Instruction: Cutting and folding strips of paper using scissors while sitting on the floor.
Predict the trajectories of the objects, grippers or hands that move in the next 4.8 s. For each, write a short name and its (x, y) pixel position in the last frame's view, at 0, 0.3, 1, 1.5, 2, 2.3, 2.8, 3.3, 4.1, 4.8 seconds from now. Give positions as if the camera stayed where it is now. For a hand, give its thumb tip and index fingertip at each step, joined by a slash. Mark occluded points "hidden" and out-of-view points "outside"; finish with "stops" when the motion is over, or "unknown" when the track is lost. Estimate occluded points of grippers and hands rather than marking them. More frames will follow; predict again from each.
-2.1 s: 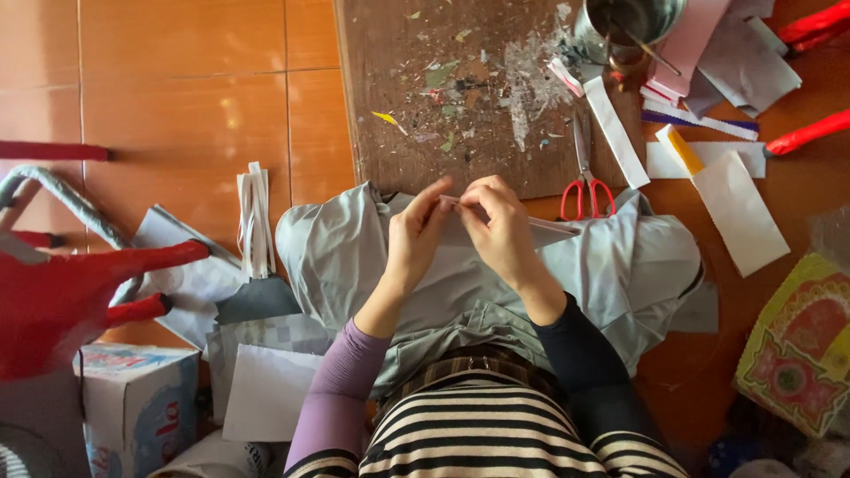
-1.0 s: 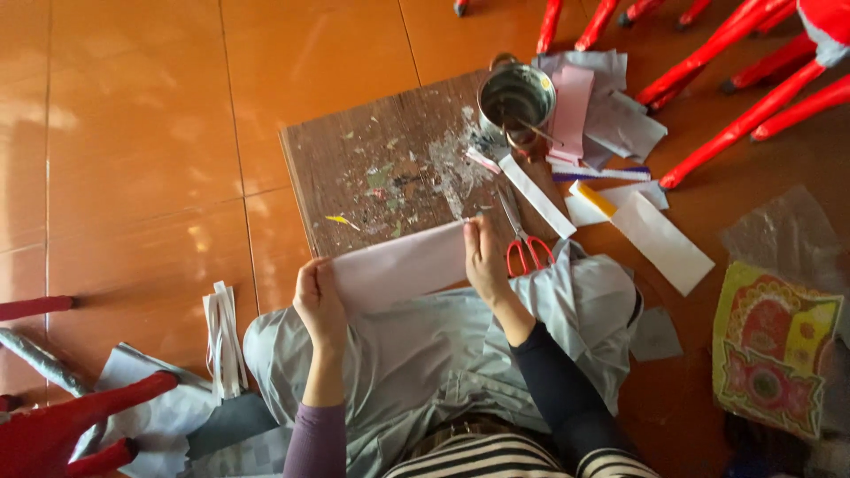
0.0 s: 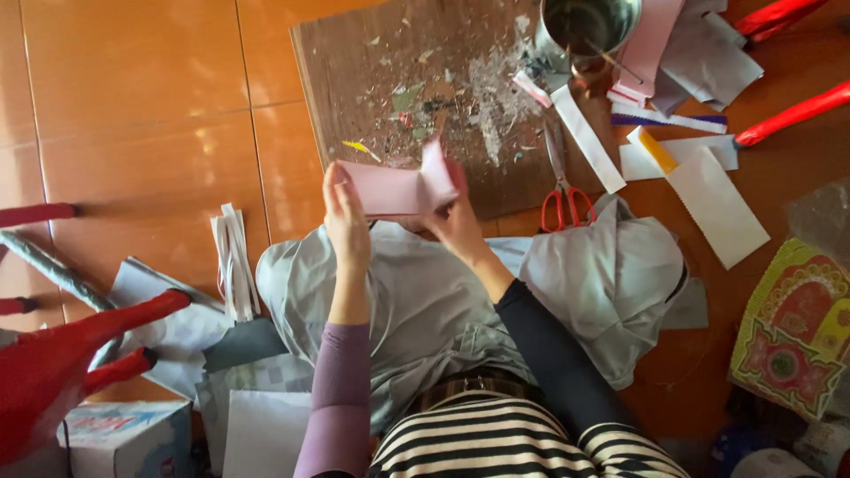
red-handled scissors: (562, 186) (562, 186) (543, 182) (434, 244) (422, 218) (428, 220) (435, 218) (445, 210) (442, 228) (493, 252)
folded pale pink paper: (402, 186) (416, 183) (419, 179) (423, 178) (429, 186) (432, 185) (440, 191) (439, 189) (387, 199) (463, 233)
left hand: (339, 184)/(333, 165) (353, 199)/(354, 201) (404, 195)/(407, 193) (411, 191)/(413, 191) (422, 198)/(424, 198) (425, 198)/(427, 199) (434, 203)/(435, 204) (440, 201)/(442, 201) (427, 204)/(428, 199) (458, 284)/(467, 253)
right hand: (420, 215)/(444, 175) (471, 182)/(458, 182) (540, 205)/(561, 171) (451, 243)/(442, 264) (435, 219)/(434, 237) (436, 231)/(437, 238) (440, 225)/(441, 233) (447, 218)/(447, 222) (446, 224)/(452, 227) (496, 227)/(483, 224)

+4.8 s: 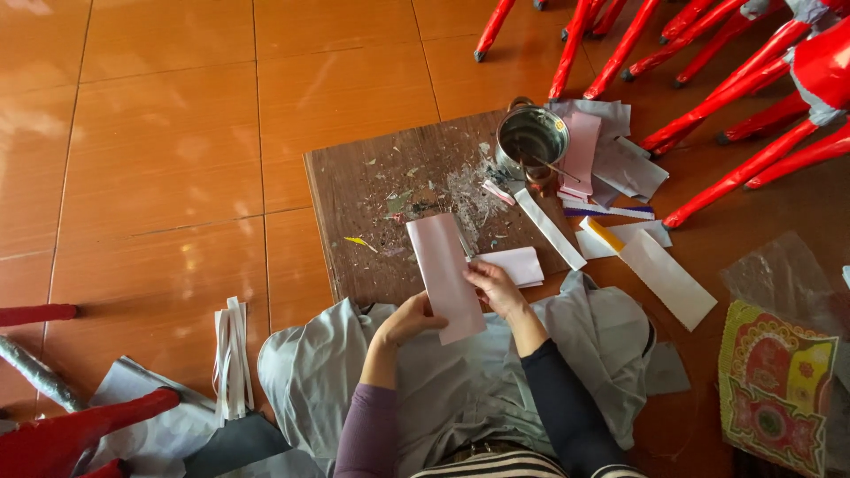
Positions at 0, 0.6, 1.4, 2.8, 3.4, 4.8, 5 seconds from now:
folded pale pink paper: (445, 278) (447, 273) (444, 275) (446, 290) (457, 311) (448, 284) (449, 283)
left hand: (446, 321)/(450, 295) (429, 283)/(433, 284) (425, 282)/(435, 279) (423, 290)/(431, 285) (416, 294)/(425, 294) (415, 283)/(410, 268) (417, 285)/(415, 273)
right hand: (471, 268)/(460, 270) (471, 274)/(469, 274) (470, 275)/(465, 275) (468, 278)/(456, 263) (468, 274)/(465, 278) (472, 263)/(472, 263) (475, 256)/(475, 247)

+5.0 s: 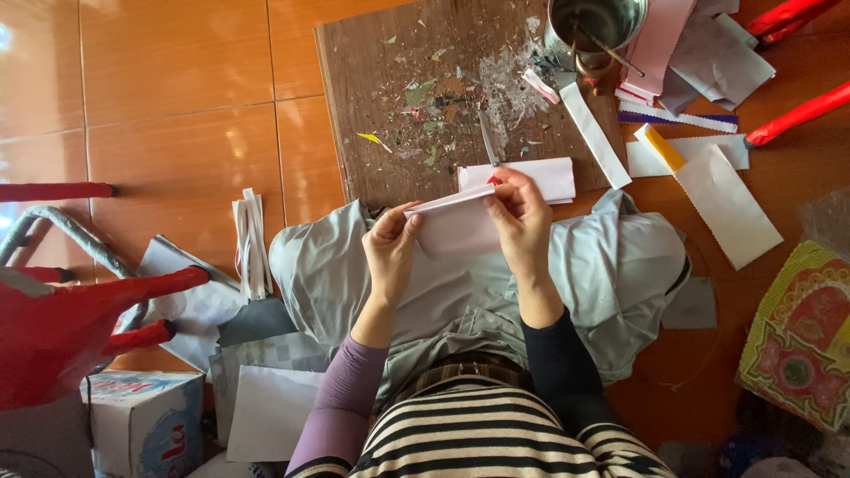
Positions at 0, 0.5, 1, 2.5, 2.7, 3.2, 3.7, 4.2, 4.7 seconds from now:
folded pale pink paper: (454, 220) (456, 229) (457, 223) (475, 202) (475, 206) (461, 220) (440, 189) (446, 183) (432, 182)
left hand: (419, 218)/(419, 203) (416, 218)/(423, 209) (422, 204)/(426, 201) (446, 210)/(444, 213) (449, 210)/(451, 204) (429, 193)/(435, 199) (418, 205)/(426, 193) (422, 204)/(424, 199) (420, 204)/(417, 199)
right hand: (486, 195)/(490, 181) (483, 195)/(482, 205) (488, 190)/(492, 194) (520, 183)/(526, 185) (515, 185)/(521, 187) (489, 197)/(495, 197) (498, 196)/(495, 191) (504, 192)/(493, 190) (508, 190)/(503, 194)

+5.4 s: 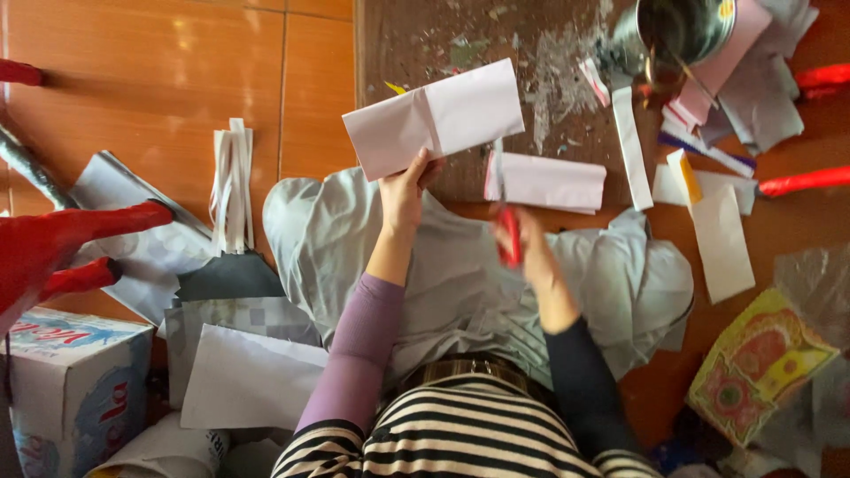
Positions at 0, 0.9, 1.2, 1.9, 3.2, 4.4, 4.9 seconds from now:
red-handled scissors: (505, 212) (467, 203) (470, 206) (478, 198) (497, 171) (571, 168) (571, 168)
folded pale pink paper: (433, 118) (461, 139) (465, 143) (465, 157) (430, 141) (498, 161) (501, 167)
left hand: (422, 152)/(424, 147) (446, 163)/(444, 160) (452, 166)/(450, 163) (463, 174)/(461, 172) (452, 160)/(453, 155) (461, 167)/(466, 154) (471, 168)/(474, 163)
right hand: (494, 226)/(494, 211) (454, 212)/(454, 211) (459, 219)/(460, 217) (466, 205)/(461, 200) (479, 181)/(481, 189) (521, 194)/(516, 173) (526, 185)/(524, 179)

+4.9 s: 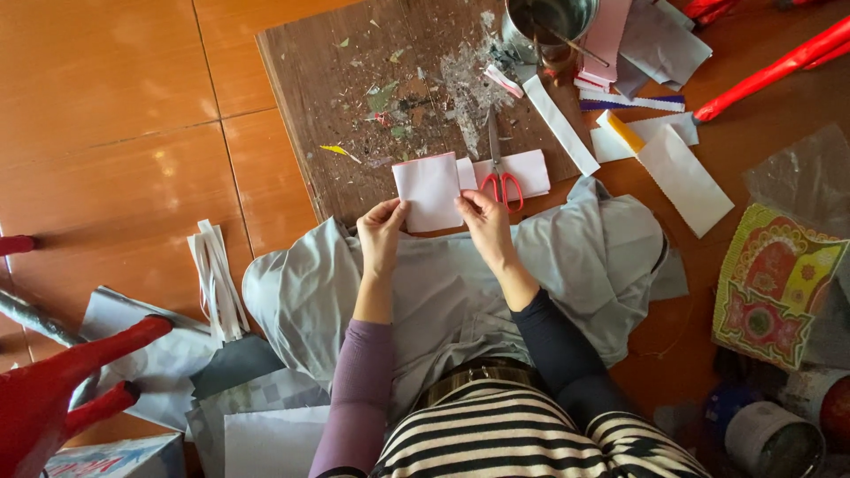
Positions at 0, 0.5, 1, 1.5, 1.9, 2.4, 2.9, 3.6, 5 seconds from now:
folded pale pink paper: (429, 193) (431, 195) (435, 194) (423, 194) (428, 209) (435, 218) (436, 220) (443, 231) (404, 212)
left hand: (404, 203)/(406, 198) (407, 203)/(408, 199) (404, 200)/(413, 198) (404, 203)/(418, 206) (404, 204)/(416, 204) (416, 210)/(422, 205) (413, 205)/(423, 204) (422, 233)/(425, 228) (400, 234)/(404, 231)
right hand: (456, 200)/(454, 195) (454, 202)/(456, 204) (459, 202)/(456, 207) (448, 209)/(451, 215) (446, 210)/(449, 213) (458, 195)/(453, 204) (466, 192)/(460, 198) (442, 204)/(447, 201) (434, 220)/(433, 229)

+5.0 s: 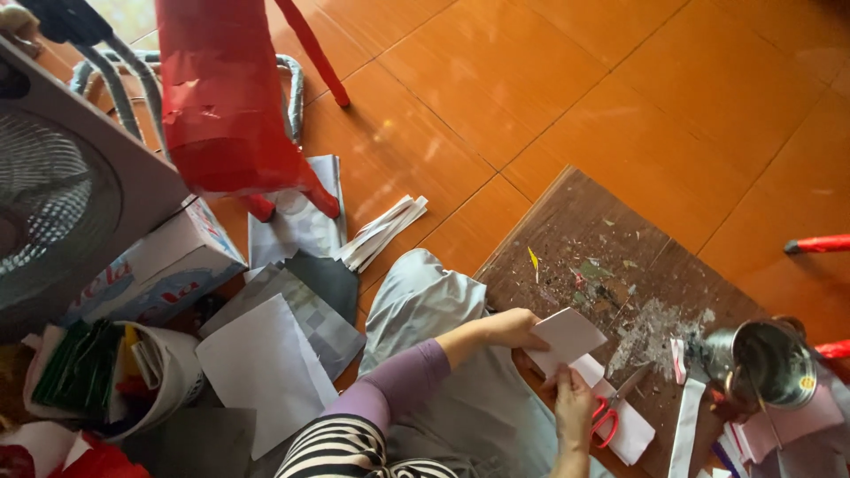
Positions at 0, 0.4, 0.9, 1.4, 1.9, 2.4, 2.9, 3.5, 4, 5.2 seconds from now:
red-handled scissors: (615, 401) (601, 397) (611, 393) (640, 396) (572, 366) (558, 360) (557, 356) (557, 356) (549, 356) (551, 347)
folded pale pink paper: (564, 340) (511, 274) (516, 274) (524, 269) (544, 291) (551, 302) (552, 303) (552, 306) (551, 304) (551, 318)
left hand: (546, 347)/(545, 348) (511, 286)/(515, 289) (518, 288)/(522, 289) (524, 287)/(527, 288) (541, 310)/(543, 308) (540, 319)/(541, 317) (540, 319)/(542, 317) (538, 321)/(540, 320) (540, 308)/(540, 311) (540, 324)/(538, 325)
right hand: (563, 367)/(551, 369) (595, 401)/(605, 411) (593, 401)/(616, 404) (612, 402)/(652, 402) (550, 395)/(541, 384) (530, 389)/(534, 377) (525, 385)/(534, 376) (527, 385)/(534, 379) (522, 383)/(524, 383) (520, 372)/(518, 374)

